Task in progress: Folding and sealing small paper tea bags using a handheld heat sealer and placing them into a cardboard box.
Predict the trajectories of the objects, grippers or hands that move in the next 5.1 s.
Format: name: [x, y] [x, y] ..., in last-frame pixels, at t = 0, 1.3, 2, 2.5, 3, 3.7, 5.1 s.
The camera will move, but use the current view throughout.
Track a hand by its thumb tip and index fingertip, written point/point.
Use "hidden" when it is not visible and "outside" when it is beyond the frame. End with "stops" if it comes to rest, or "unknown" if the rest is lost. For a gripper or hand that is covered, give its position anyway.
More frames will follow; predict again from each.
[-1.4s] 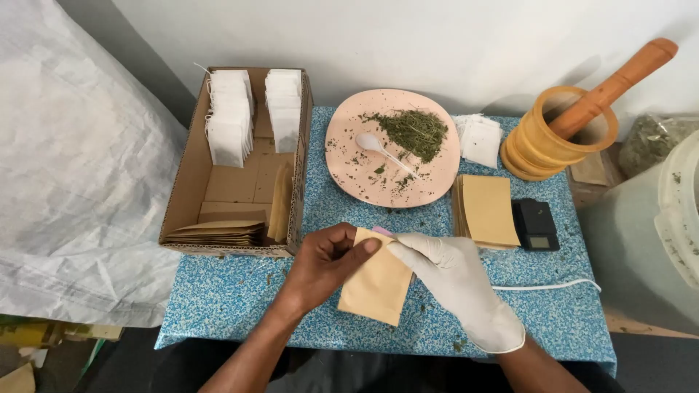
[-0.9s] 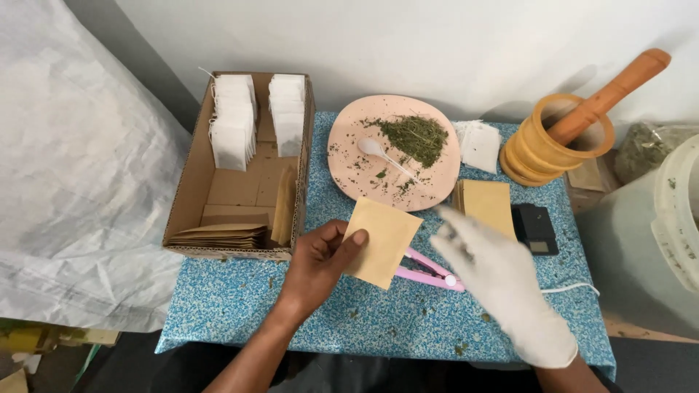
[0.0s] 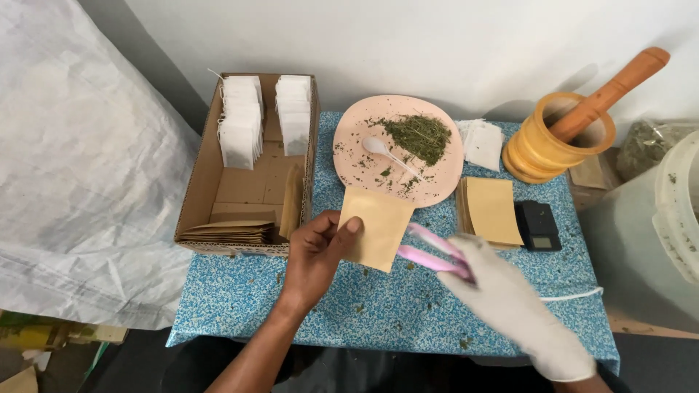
brown paper envelope: [375, 229] [395, 249] [397, 251] [395, 252] [395, 251] [397, 258] [400, 285]
pink handheld heat sealer: [439, 253] [417, 228] [417, 229] [417, 228] [417, 229] [415, 233] [403, 261]
left hand: [353, 226]/[364, 225] [378, 242]/[387, 239] [379, 243]/[388, 239] [380, 244]/[388, 240] [380, 244]/[388, 241] [380, 244]/[379, 215] [393, 273]/[419, 253]
right hand: [440, 280]/[441, 249] [420, 248]/[413, 216] [421, 247]/[422, 234] [420, 246]/[420, 227] [423, 247]/[417, 219] [420, 251]/[418, 234] [406, 275]/[422, 267]

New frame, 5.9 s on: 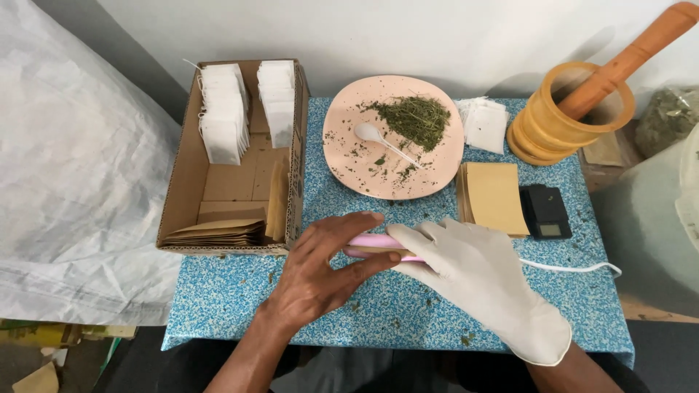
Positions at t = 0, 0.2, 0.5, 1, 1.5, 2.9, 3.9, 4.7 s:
brown paper envelope: [378, 252] [378, 249] [381, 246] [383, 240] [375, 265] stops
pink handheld heat sealer: [388, 246] [386, 243] [388, 240] [391, 239] [396, 236] [392, 235] stops
left hand: [387, 265]/[398, 252] [382, 262]/[388, 245] [373, 256]/[378, 246] [368, 261]/[356, 222] [373, 252]/[354, 274] [371, 245]/[376, 261] stops
right hand: [397, 260]/[401, 236] [395, 253]/[405, 236] [395, 252]/[403, 229] [396, 254]/[402, 224] [397, 251]/[409, 248] [399, 247]/[391, 225] [397, 244]/[390, 221] [391, 239]/[388, 219]

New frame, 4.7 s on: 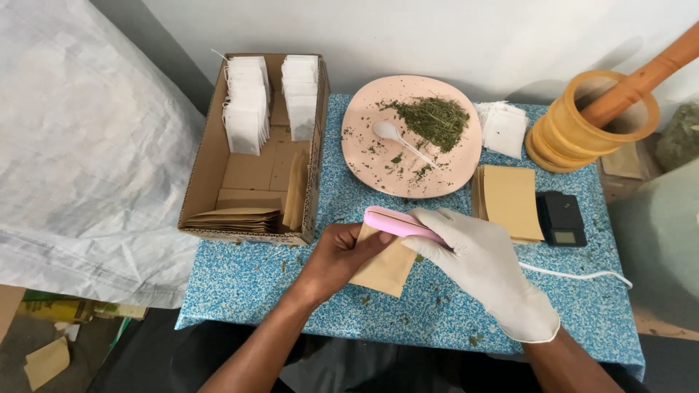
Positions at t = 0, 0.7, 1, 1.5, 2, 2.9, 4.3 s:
brown paper envelope: [386, 260] [385, 260] [385, 260] [384, 261] [385, 260] [379, 240] [379, 234]
pink handheld heat sealer: [406, 226] [404, 225] [405, 226] [404, 226] [405, 226] [473, 189] [424, 254]
left hand: [384, 237]/[386, 256] [384, 237]/[385, 254] [385, 237]/[387, 254] [384, 238]/[386, 252] [383, 237]/[387, 253] [378, 227]/[360, 258] [369, 225]/[380, 236]
right hand: [408, 234]/[406, 214] [406, 234]/[405, 211] [406, 234]/[404, 213] [406, 235]/[404, 215] [407, 235]/[406, 212] [473, 208]/[478, 173] [415, 263]/[418, 234]

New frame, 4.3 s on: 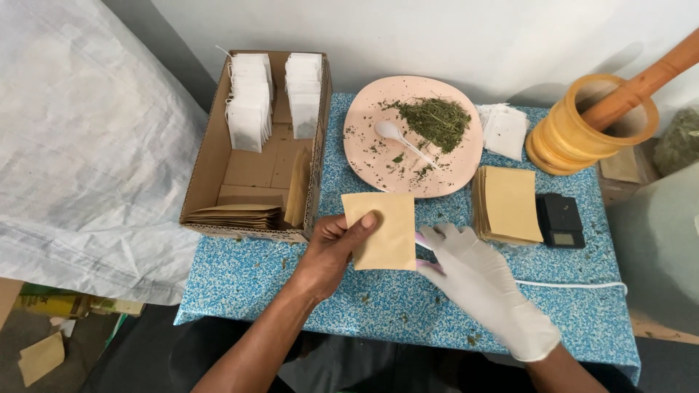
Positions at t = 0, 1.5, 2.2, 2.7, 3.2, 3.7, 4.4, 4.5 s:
brown paper envelope: [381, 231] [403, 248] [246, 183] [251, 193] [256, 194] [259, 200] hidden hidden
pink handheld heat sealer: [426, 252] [425, 275] stops
left hand: [372, 222]/[382, 233] [377, 226]/[394, 243] [219, 173]/[227, 166] [235, 198]/[238, 196] [268, 192]/[264, 212] [261, 194]/[229, 216] [275, 169]/[282, 170] [297, 190]/[308, 198]
right hand: [416, 262]/[420, 233] [426, 239]/[422, 236] [467, 212]/[457, 201] [461, 212]/[452, 203] [454, 214]/[446, 204] [452, 213]/[444, 206] [467, 208]/[458, 200] [491, 200]/[479, 190]

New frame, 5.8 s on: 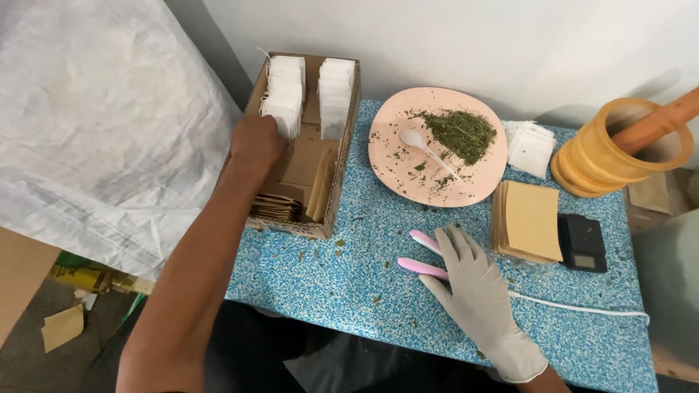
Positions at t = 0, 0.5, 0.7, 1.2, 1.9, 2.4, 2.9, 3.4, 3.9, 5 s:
pink handheld heat sealer: [434, 259] [434, 259] [434, 259] [434, 259] [434, 259] [434, 259] [434, 259] [434, 259] [438, 263] [492, 246]
white tea bag with string: [277, 120] [276, 120] [278, 117] [314, 115] [448, 210] [453, 217] [441, 235] [433, 241] [401, 215] [410, 225]
left hand: [288, 141]/[270, 137] [269, 142]/[266, 147] [271, 135]/[260, 142] [317, 147]/[299, 161] [443, 239]/[431, 243] [441, 250]/[425, 226] [444, 253]/[444, 197] [424, 240]/[422, 184] [397, 224]/[385, 166] [404, 235]/[394, 178]
right hand: [421, 272]/[439, 228] [422, 274]/[435, 229] [421, 274]/[437, 230] [424, 272]/[438, 227] [462, 217]/[452, 218] [474, 208]/[466, 216] [456, 224]/[441, 224] [445, 228]/[437, 233] [438, 282]/[456, 240] [501, 274]/[493, 221]

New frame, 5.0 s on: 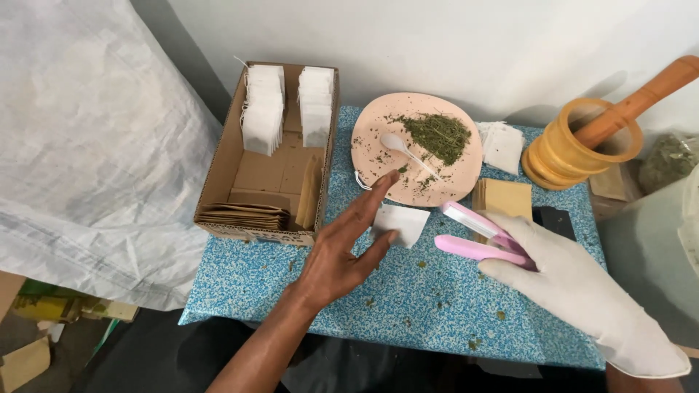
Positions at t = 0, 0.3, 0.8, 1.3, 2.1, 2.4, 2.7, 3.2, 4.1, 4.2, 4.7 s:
pink handheld heat sealer: [484, 238] [461, 234] [453, 229] [449, 229] [448, 232] [448, 233] [449, 230] [460, 222] [455, 221] stops
white tea bag with string: [401, 225] [408, 227] [428, 231] [425, 233] [420, 238] [418, 239] [414, 241] [417, 238] [413, 242] stops
left hand: [395, 236]/[384, 180] [401, 242]/[395, 189] [412, 250]/[414, 200] [413, 251]/[412, 200] [418, 253]/[412, 196] [417, 251]/[407, 194] [421, 255]/[397, 181] [403, 243]/[382, 212] [407, 238]/[410, 242] stops
right hand: [487, 266]/[475, 217] [460, 261]/[450, 216] [439, 256]/[434, 231] [433, 255]/[433, 240] [430, 254]/[433, 247] [429, 254]/[430, 244] [428, 250]/[436, 252] [436, 238]/[430, 235] [428, 236]/[425, 241] stops

